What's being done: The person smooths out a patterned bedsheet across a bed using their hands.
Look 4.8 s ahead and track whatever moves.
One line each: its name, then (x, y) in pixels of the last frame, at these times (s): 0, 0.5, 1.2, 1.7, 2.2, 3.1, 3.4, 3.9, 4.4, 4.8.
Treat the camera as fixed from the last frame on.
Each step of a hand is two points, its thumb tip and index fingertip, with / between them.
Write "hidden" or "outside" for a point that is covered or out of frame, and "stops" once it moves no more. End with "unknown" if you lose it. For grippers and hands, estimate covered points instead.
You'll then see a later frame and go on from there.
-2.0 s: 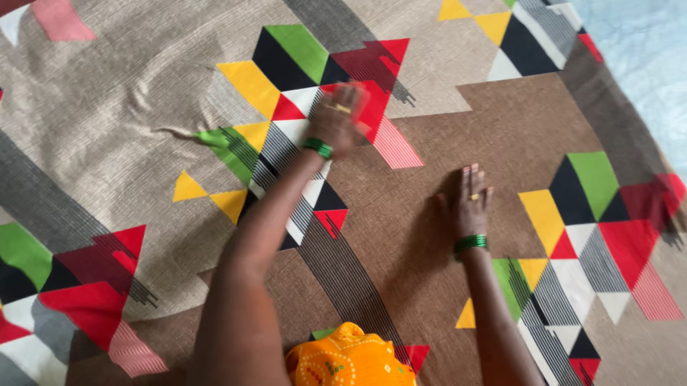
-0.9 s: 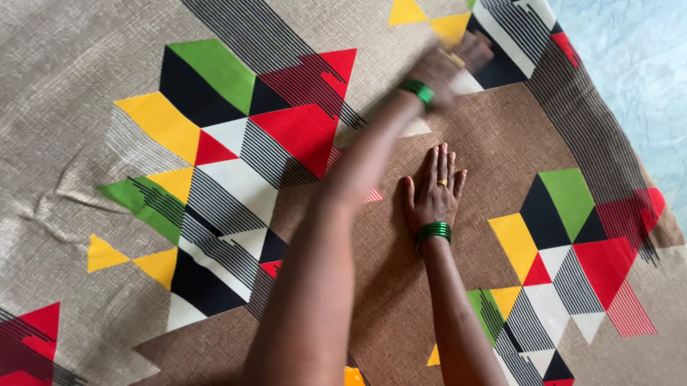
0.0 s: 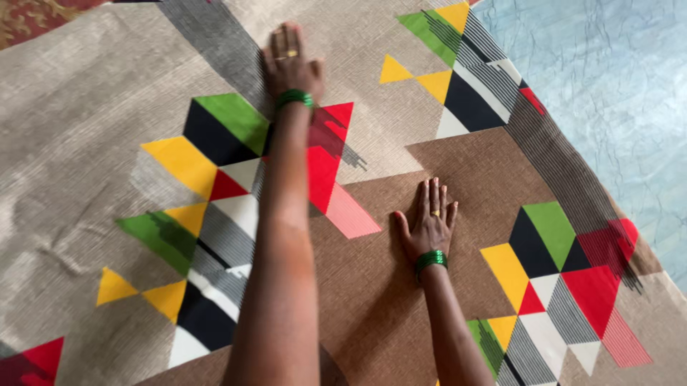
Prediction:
brown geometric-patterned bedsheet: (343, 268) (307, 281) (301, 302) (306, 335) (310, 335) outside (305, 354) (261, 293) (222, 312) (181, 322)
left hand: (319, 57)/(296, 22) (153, 157)/(99, 134) (365, 348)/(370, 314) (254, 385)/(224, 351) outside/(222, 361) outside/(256, 384) (300, 361)/(292, 311) (356, 356)/(368, 321) (191, 223)/(169, 185) outside
right hand: (397, 211)/(428, 181) (326, 294)/(358, 252) (405, 350)/(431, 312) outside/(430, 339) outside outside outside (368, 326)/(391, 298) (368, 332)/(400, 308) (365, 290)/(398, 276)

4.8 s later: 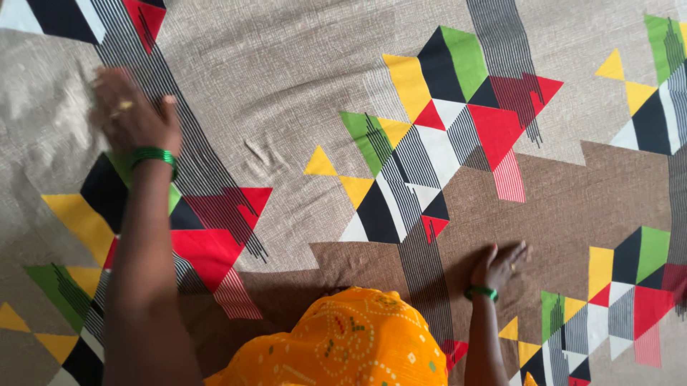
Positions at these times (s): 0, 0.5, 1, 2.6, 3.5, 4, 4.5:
brown geometric-patterned bedsheet: (370, 214) (353, 179) (368, 187) (421, 187) (428, 173) (450, 165) (454, 149)
left hand: (195, 91)/(137, 61) (499, 163)/(516, 130) (373, 10)/outside (222, 55)/(201, 49) (220, 70)/(211, 58) (206, 61)/(191, 45) (222, 41)/(197, 4)
right hand: (497, 242)/(528, 241) (406, 179)/(418, 154) (400, 170)/(421, 139) (584, 146)/(617, 164) (625, 146)/(652, 169) (546, 42)/(598, 37) (642, 78)/(680, 86)

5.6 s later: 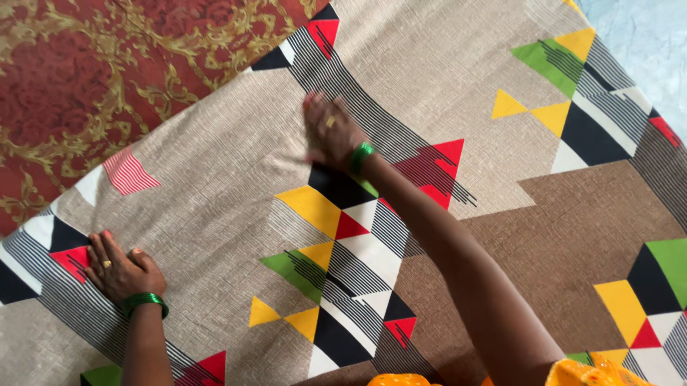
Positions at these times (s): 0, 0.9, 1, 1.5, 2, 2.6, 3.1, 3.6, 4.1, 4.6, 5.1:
brown geometric-patterned bedsheet: (360, 263) (336, 264) (334, 264) (334, 283) (351, 287) (267, 285) (255, 330) (259, 323) (244, 325) (220, 370) (229, 378)
left hand: (136, 248)/(102, 231) (131, 248)/(97, 229) (131, 248)/(97, 230) (133, 249)/(95, 232) (135, 253)/(97, 237) (336, 294)/(332, 256) (203, 288)/(177, 261) (165, 263)/(122, 249) (210, 219)/(185, 189) (72, 283)/(28, 275) (146, 318)/(114, 306)
right hand: (306, 148)/(319, 98) (332, 51)/(370, 14) (316, 62)/(349, 22) (242, 145)/(253, 97) (204, 305)/(188, 258) (326, 216)/(352, 179) (241, 265)/(255, 220) (276, 264)/(281, 237) (268, 221)/(288, 179) (178, 340)/(166, 292) (242, 336)/(221, 303)

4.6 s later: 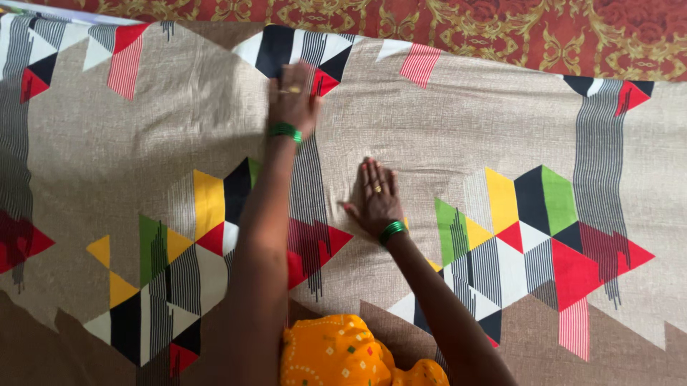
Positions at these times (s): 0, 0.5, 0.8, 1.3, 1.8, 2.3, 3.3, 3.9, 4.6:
brown geometric-patterned bedsheet: (349, 247) (339, 258) (314, 249) (317, 274) (336, 255) (362, 273) (373, 243) (345, 258) (343, 255)
left hand: (318, 96)/(300, 64) (318, 164)/(310, 136) (390, 310)/(410, 276) (301, 215)/(289, 181) (390, 276)/(393, 264) (366, 221)/(370, 189) (424, 195)/(432, 160) (324, 148)/(310, 116) (283, 171)/(263, 142)
right hand: (345, 200)/(371, 162) (381, 239)/(395, 203) (440, 216)/(479, 198) (331, 252)/(345, 212) (490, 225)/(515, 213) (396, 209)/(416, 185) (435, 136)/(480, 114) (329, 198)/(341, 164) (454, 210)/(487, 185)

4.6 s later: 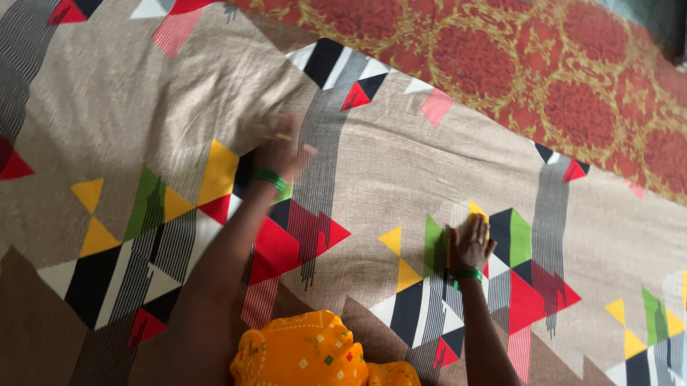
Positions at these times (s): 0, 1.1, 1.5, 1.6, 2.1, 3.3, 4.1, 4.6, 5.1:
brown geometric-patterned bedsheet: (343, 247) (322, 250) (371, 256) (390, 263) (433, 271) (430, 281) (456, 349) (452, 384) outside
left hand: (309, 157)/(298, 127) (365, 283)/(374, 256) (334, 182)/(327, 145) (381, 199)/(388, 170) (442, 195)/(453, 168) (490, 163)/(493, 136) (465, 318)/(490, 300) (467, 266)/(478, 237) (477, 297)/(489, 272)
right hand: (446, 225)/(475, 210) (423, 263)/(442, 236) (485, 269)/(515, 260) (474, 266)/(501, 255) (514, 340)/(546, 346) (519, 359)/(547, 374) (391, 303)/(411, 301) outside outside

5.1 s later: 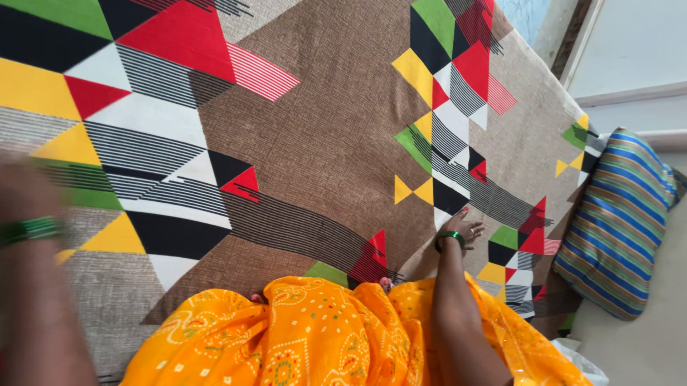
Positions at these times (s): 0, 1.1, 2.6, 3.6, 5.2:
brown geometric-patterned bedsheet: (301, 193) (327, 207) (292, 158) (287, 184) (382, 210)
right hand: (466, 203)/(481, 212) (453, 234)/(472, 236) (411, 174)/(433, 159) (456, 219)/(478, 220) (448, 304)/(465, 318)

